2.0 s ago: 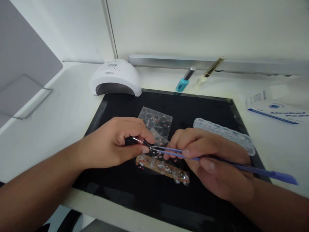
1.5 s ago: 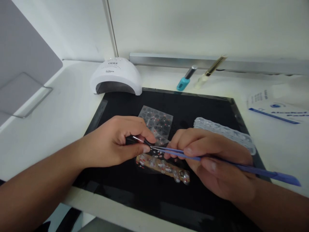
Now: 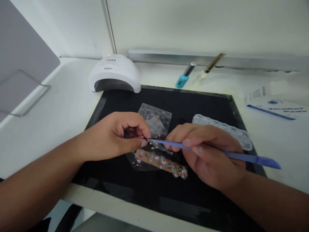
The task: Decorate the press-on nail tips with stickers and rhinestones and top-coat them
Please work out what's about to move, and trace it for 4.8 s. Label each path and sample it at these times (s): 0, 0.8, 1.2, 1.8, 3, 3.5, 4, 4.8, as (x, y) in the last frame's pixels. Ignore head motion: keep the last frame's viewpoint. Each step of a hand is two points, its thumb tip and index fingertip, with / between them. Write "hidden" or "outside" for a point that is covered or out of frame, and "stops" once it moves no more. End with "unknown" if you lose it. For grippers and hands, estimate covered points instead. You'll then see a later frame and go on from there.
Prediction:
blue tweezers: (213, 152) (214, 148) (215, 146) (215, 142) (209, 130) (225, 113) (224, 112) (224, 110)
clear nail sticker sheet: (147, 146) (143, 153) (149, 150) (152, 136) (157, 125) (168, 115) (173, 113) (180, 109)
left hand: (173, 142)/(174, 143) (174, 138)/(169, 143) (172, 135)/(170, 136) (170, 130)/(169, 123) (158, 112)/(153, 100) (157, 110)/(152, 98) stops
right hand: (219, 145)/(212, 146) (226, 145)/(217, 139) (227, 143)/(218, 137) (229, 138)/(221, 132) (215, 120)/(215, 118) (225, 106)/(222, 106) unknown

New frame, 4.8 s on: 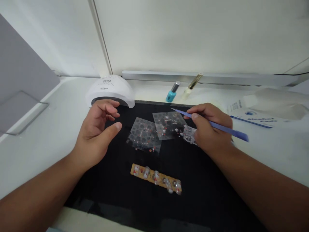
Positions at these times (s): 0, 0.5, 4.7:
blue tweezers: (211, 123) hidden (185, 150)
clear nail sticker sheet: (170, 125) (159, 128) (159, 128)
left hand: (149, 125)/(144, 115) (161, 139)/(164, 133) (101, 103)/(96, 101)

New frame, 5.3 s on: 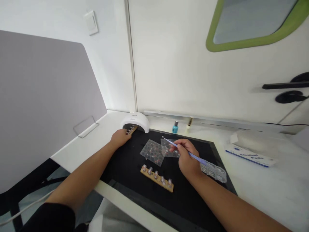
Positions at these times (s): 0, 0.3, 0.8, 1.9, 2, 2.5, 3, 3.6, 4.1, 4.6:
blue tweezers: (186, 152) (184, 151) (185, 151) (178, 151) (179, 152) (190, 165) (196, 176) (194, 177) stops
wooden strip with press-on nail tips: (157, 178) (157, 178) (157, 178) (157, 178) (157, 178) (157, 178) (164, 178) (168, 176) stops
wooden strip with press-on nail tips: (132, 130) (132, 129) (131, 129) hidden hidden hidden (146, 128) stops
left hand: (157, 138)/(154, 135) (158, 133)/(156, 130) (157, 130)/(155, 127) (170, 136)/(169, 136) (170, 139)/(169, 139) (164, 178)/(174, 168) (169, 186)/(166, 177) (176, 183)/(176, 177) (176, 179)/(174, 178) (173, 176)/(173, 177)
right hand: (204, 145)/(202, 144) (203, 145)/(200, 145) (202, 146)/(199, 146) (196, 151)/(194, 152) (196, 152)/(194, 152) (197, 161)/(196, 163) (197, 172)/(190, 171) (195, 174)/(188, 171) stops

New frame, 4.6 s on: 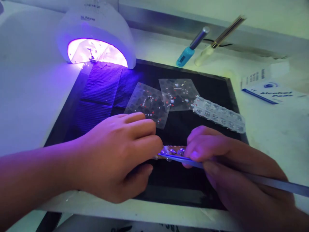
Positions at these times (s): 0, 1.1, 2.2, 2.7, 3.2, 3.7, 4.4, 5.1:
blue tweezers: (239, 175) (237, 171) (258, 155) (273, 139) (239, 120) (226, 114) (212, 114) (201, 110)
clear nail sticker sheet: (148, 105) (148, 105) (148, 105) (148, 105) (148, 105) (148, 105) (143, 100) (143, 103)
wooden strip with press-on nail tips: (164, 153) (165, 153) (167, 152) (162, 150) (157, 152) stops
left hand: (177, 160)/(177, 159) (173, 159)/(178, 161) (170, 156)/(176, 164) (169, 149)/(181, 152) (165, 113)/(172, 90) (171, 125)/(179, 94) (170, 118)/(179, 96) (173, 119)/(185, 101)
right hand: (224, 156)/(222, 163) (224, 155)/(220, 161) (249, 144)/(256, 144) (267, 132)/(270, 128) (254, 118)/(256, 116) (246, 112)/(247, 112) (244, 109)/(240, 111) (238, 105)/(230, 110)

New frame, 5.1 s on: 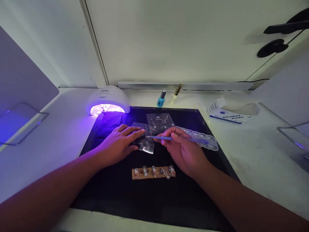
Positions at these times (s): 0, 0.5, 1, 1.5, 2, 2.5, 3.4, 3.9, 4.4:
blue tweezers: (178, 139) (178, 144) (195, 165) (199, 179) (199, 185) (207, 193) (200, 178) (197, 175) (202, 170)
clear nail sticker sheet: (143, 138) (145, 140) (148, 141) (148, 135) (148, 137) (147, 147) (134, 163) (135, 165) (143, 156)
left hand: (166, 147)/(172, 133) (165, 153)/(170, 130) (155, 147)/(158, 126) (161, 153)/(153, 117) (161, 147)/(161, 132) (156, 151)/(162, 143) (153, 156)/(156, 152) (152, 155)/(156, 146) (151, 158)/(156, 137)
right hand: (196, 134)/(194, 138) (194, 139)/(192, 142) (215, 158)/(205, 161) (219, 178)/(204, 176) (217, 184)/(203, 186) (225, 193)/(213, 193) (223, 169)/(212, 169) (216, 166)/(202, 168) (219, 160)/(206, 161)

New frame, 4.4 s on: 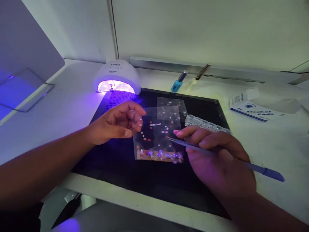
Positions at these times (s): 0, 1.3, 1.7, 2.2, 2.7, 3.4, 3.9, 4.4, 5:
blue tweezers: (223, 158) (217, 159) (217, 162) (237, 128) (221, 124) (219, 123) (219, 134) (217, 141) (217, 148)
clear nail sticker sheet: (158, 134) (156, 125) (155, 127) (132, 111) (131, 114) (134, 115) (135, 115) (134, 114) (139, 111)
left hand: (163, 138)/(171, 117) (167, 141)/(173, 129) (168, 141)/(173, 134) (151, 109)/(154, 112) (153, 110)/(150, 117) (152, 110)/(150, 118) (153, 110)/(151, 119) (154, 111)/(152, 118) (155, 114)/(157, 116)
right hand: (250, 150)/(230, 150) (247, 156)/(227, 152) (246, 161)/(227, 159) (272, 117)/(260, 118) (246, 116)/(241, 118) (247, 115)/(239, 118) (244, 129)/(233, 127) (239, 138)/(226, 140) (235, 144)/(224, 146)

